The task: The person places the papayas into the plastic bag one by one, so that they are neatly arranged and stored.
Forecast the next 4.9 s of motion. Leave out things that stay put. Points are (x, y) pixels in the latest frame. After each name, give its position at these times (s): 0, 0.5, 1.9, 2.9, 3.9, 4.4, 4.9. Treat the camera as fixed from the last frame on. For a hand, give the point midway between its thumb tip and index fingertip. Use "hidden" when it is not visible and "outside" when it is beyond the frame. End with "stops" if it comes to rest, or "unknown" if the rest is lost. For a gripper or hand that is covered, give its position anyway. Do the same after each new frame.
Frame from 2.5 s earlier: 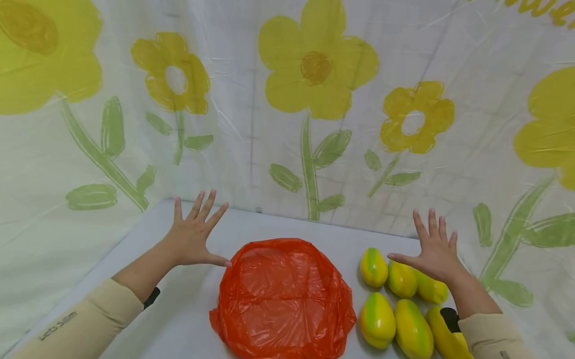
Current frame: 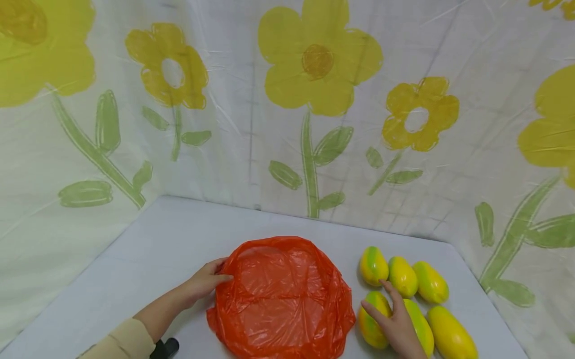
yellow-green papaya: (375, 321) (372, 318) (373, 310) (354, 279) (298, 251) (275, 249) (254, 254)
right hand: (368, 288) (363, 297) (368, 290) (351, 260) (293, 234) (269, 234) (247, 242)

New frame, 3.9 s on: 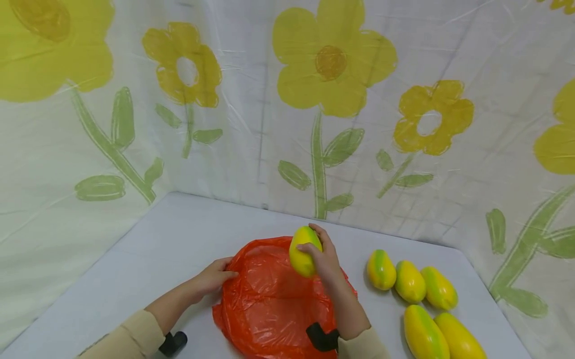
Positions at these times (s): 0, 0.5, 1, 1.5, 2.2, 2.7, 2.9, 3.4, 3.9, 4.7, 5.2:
yellow-green papaya: (305, 251) (282, 249) (261, 253) (253, 263) (251, 268) stops
right hand: (301, 235) (277, 234) (255, 240) (247, 249) (245, 255) (245, 256) (244, 257) (247, 255) (267, 249) (340, 236) (370, 237)

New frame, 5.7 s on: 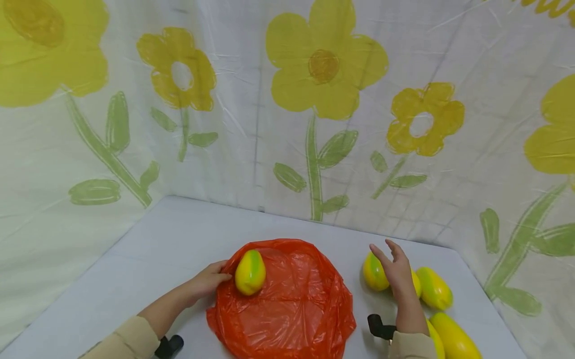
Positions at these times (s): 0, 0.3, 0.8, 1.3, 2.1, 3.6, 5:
yellow-green papaya: (374, 272) (374, 272) (363, 267) (365, 267) (367, 267) (343, 245) (300, 241)
right hand: (377, 242) (373, 247) (358, 259) (360, 260) (362, 258) (339, 235) (293, 230)

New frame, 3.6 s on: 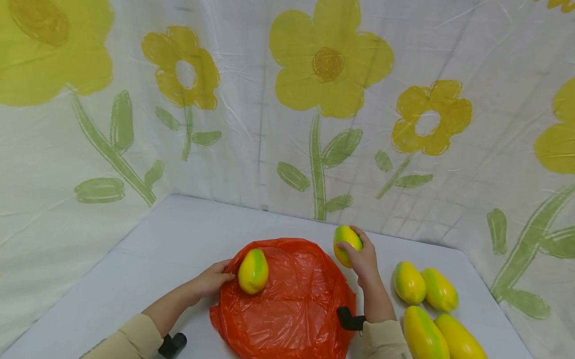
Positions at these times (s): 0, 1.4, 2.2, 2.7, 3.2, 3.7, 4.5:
yellow-green papaya: (347, 245) (304, 241) (286, 250) (283, 259) (281, 262) stops
right hand: (343, 234) (296, 230) (279, 240) (275, 248) (273, 253) (272, 252) (278, 250)

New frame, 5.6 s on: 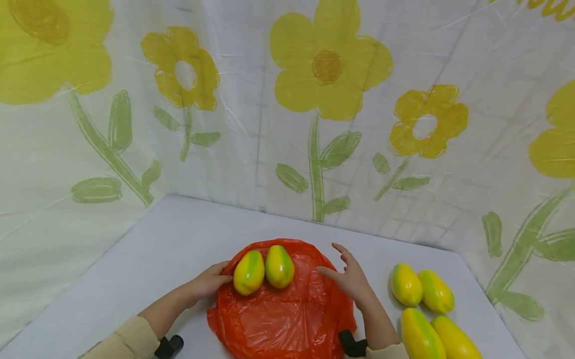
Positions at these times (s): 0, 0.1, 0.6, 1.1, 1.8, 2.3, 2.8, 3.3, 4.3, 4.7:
long yellow-green papaya: (422, 335) (422, 335) (422, 335) (422, 335) (422, 335) (422, 335) (410, 333) (410, 334) (413, 328) (409, 323)
right hand: (321, 256) (327, 257) (358, 266) (399, 282) (418, 307) (409, 313) (397, 318) (396, 320) (402, 310) (399, 302)

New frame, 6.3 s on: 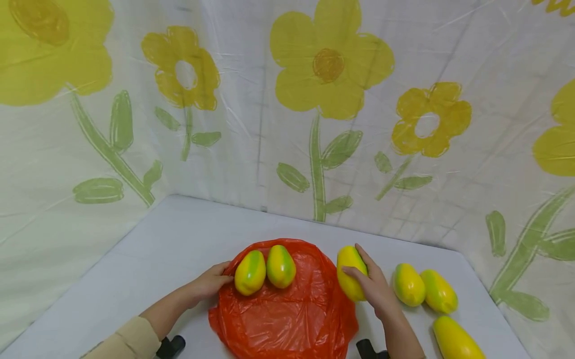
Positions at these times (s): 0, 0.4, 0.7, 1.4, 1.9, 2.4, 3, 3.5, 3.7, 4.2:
long yellow-green papaya: (352, 273) (334, 260) (322, 258) (308, 254) (306, 254) (306, 256) (305, 262) stops
right hand: (347, 255) (328, 244) (317, 243) (302, 238) (298, 239) (299, 243) (298, 247) (297, 248) (297, 246) (306, 240)

